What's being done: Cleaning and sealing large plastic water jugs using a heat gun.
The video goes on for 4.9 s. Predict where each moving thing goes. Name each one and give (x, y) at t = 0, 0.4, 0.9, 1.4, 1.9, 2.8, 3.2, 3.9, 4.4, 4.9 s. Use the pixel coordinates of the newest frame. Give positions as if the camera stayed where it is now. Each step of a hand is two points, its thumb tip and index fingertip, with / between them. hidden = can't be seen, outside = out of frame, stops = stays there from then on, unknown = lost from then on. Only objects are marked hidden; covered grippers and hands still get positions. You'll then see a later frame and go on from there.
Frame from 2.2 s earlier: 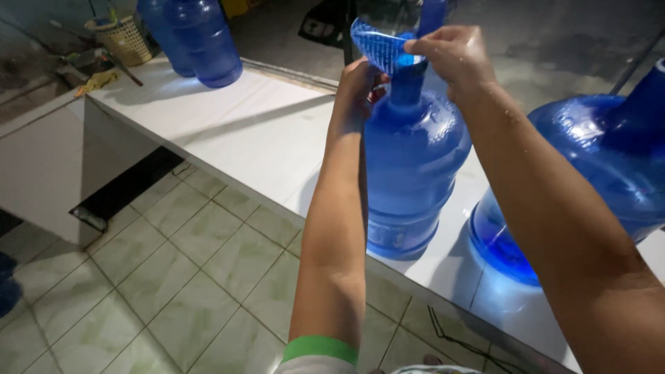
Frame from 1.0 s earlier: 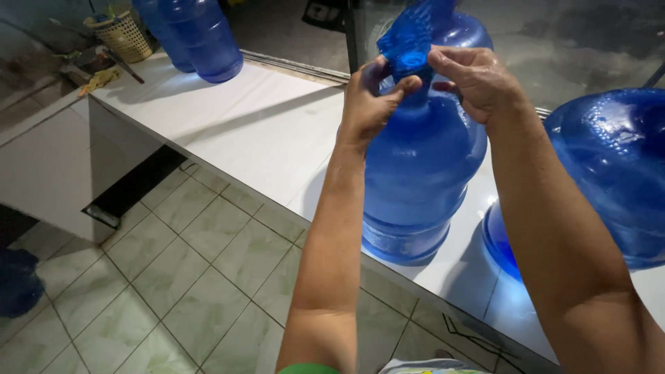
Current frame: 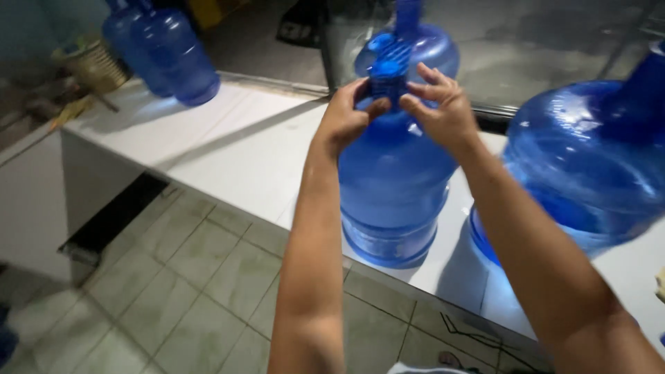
blue and black heat gun: hidden outside outside outside outside outside (581, 119) (578, 98) (576, 89) (572, 107)
left hand: (392, 104)/(382, 78) (543, 192)/(534, 161) outside outside outside (470, 137)/(449, 123) (411, 77)/(378, 48) (415, 98)/(405, 83) (414, 102)/(405, 82) (408, 100)/(405, 80)
right hand: (402, 104)/(403, 87) (533, 193)/(536, 169) outside outside outside outside/(652, 234) (644, 214)/(567, 188) (645, 177)/(579, 160) (650, 161)/(582, 150) (639, 175)/(573, 163)

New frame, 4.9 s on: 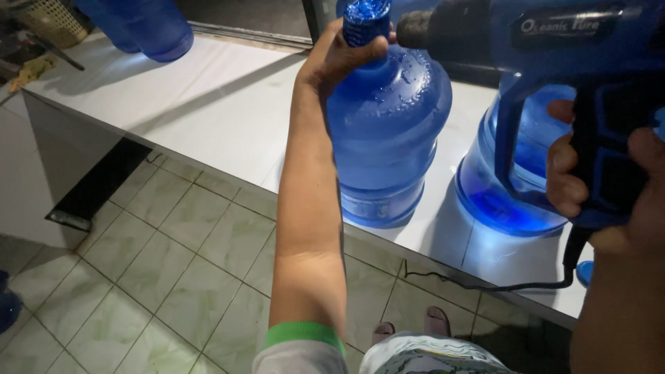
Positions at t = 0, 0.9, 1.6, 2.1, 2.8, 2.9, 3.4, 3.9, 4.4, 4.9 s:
blue plastic shrink seal: (367, 21) (382, 23) stops
blue and black heat gun: (572, 57) (589, 34) (569, 66) (575, 74) (588, 50) (579, 61) (580, 62) (562, 70) (571, 75) (582, 83)
left hand: (387, 52)/(385, 28) outside outside outside outside outside outside outside (364, 13)/(377, 2) (334, 89)/(348, 59)
right hand: (639, 138)/(567, 124) (655, 129)/(578, 112) (637, 146)/(570, 131) (652, 158)/(572, 136) (654, 133)/(579, 118) (649, 139)/(575, 123) (643, 135)/(572, 124) (633, 137)/(566, 124) (638, 145)/(566, 133) (648, 154)/(558, 144)

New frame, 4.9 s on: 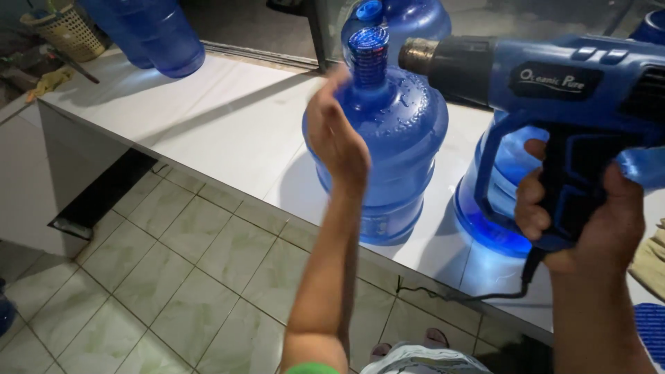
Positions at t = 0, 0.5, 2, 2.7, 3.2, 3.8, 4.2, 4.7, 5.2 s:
blue plastic shrink seal: (369, 52) (369, 52) hidden hidden hidden (390, 42) (306, 35) hidden hidden
blue and black heat gun: (559, 104) (595, 151) outside outside hidden hidden hidden hidden hidden
large blue water jug: (380, 151) (380, 151) (380, 151) (380, 151) (380, 151) (401, 129) (329, 103) (245, 73) (214, 38)
left hand: (332, 103)/(346, 77) (499, 207)/(515, 196) outside (659, 305)/(627, 273) (473, 211)/(428, 200) (404, 180)/(356, 179) (321, 146)/(290, 146) (229, 99)/(208, 99) (199, 63)/(183, 62)
right hand: (622, 171)/(542, 160) (610, 234)/(546, 206) outside outside (487, 187)/(486, 171) (454, 143)/(440, 123) (376, 121)/(379, 101) (284, 83)/(293, 68) (242, 51)/(257, 39)

